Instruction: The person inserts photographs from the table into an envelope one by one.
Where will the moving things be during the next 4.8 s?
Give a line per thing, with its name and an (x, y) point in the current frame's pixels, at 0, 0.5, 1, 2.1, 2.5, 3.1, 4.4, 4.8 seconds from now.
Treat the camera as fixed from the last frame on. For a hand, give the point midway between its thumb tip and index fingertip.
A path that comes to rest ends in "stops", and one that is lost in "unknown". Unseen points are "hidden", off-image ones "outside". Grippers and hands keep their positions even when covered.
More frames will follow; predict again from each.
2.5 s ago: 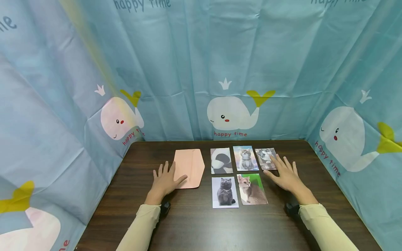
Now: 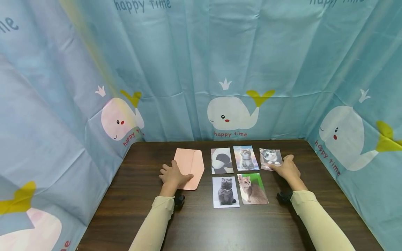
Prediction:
gray and white kitten photo: (271, 159) (271, 159) (264, 152) (218, 156) (210, 156) (204, 156) (201, 156) (200, 157)
right hand: (276, 164) (280, 163) (272, 158) (224, 160) (216, 159) (208, 159) (201, 160) (198, 161)

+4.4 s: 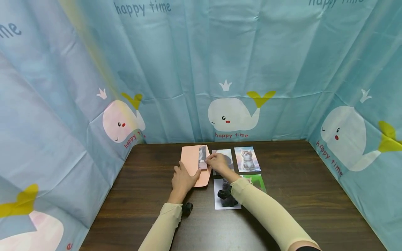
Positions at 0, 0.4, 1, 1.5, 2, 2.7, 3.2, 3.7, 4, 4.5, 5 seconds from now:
right hand: (202, 161) (199, 162) (196, 163) (200, 164) (212, 163) (236, 163) (250, 162) (252, 164) (250, 165) (250, 164) (254, 163)

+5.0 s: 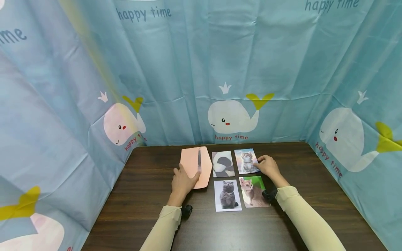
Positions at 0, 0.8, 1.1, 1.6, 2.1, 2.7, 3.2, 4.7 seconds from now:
pastel blue kitten photo: (247, 161) (246, 155) (239, 155) (228, 157) (219, 160) (212, 161) (208, 161) (203, 162)
right hand: (254, 164) (253, 162) (246, 162) (235, 163) (226, 165) (218, 165) (214, 165) (202, 167)

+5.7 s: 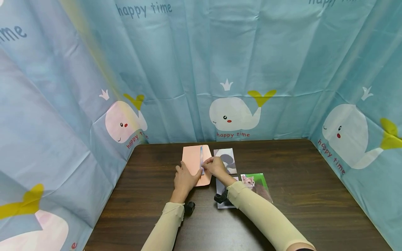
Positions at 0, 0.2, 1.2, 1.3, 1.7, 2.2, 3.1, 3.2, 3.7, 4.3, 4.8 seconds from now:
right hand: (199, 166) (199, 167) (214, 164) (216, 164) (225, 163) (228, 165) (227, 166) (227, 166) (226, 167) (229, 165) (230, 165)

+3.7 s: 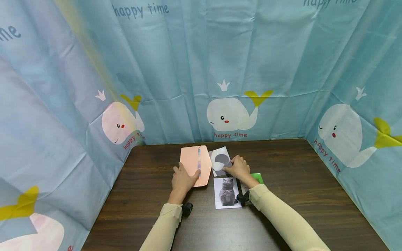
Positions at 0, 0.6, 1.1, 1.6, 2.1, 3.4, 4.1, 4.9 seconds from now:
black and white panda photo: (220, 161) (220, 163) (222, 163) (222, 156) (217, 157) (206, 159) (204, 159) (202, 160)
right hand: (224, 167) (227, 165) (227, 165) (228, 159) (223, 160) (211, 160) (208, 163) (203, 164)

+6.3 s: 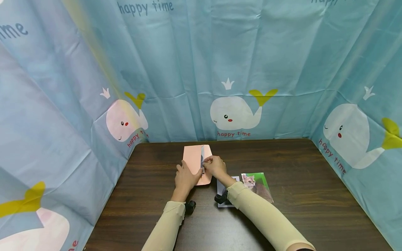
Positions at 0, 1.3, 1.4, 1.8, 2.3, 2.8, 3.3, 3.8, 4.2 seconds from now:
right hand: (199, 164) (225, 169) (229, 170) (247, 177) (259, 187) (262, 194) (262, 194) (262, 194) (264, 190)

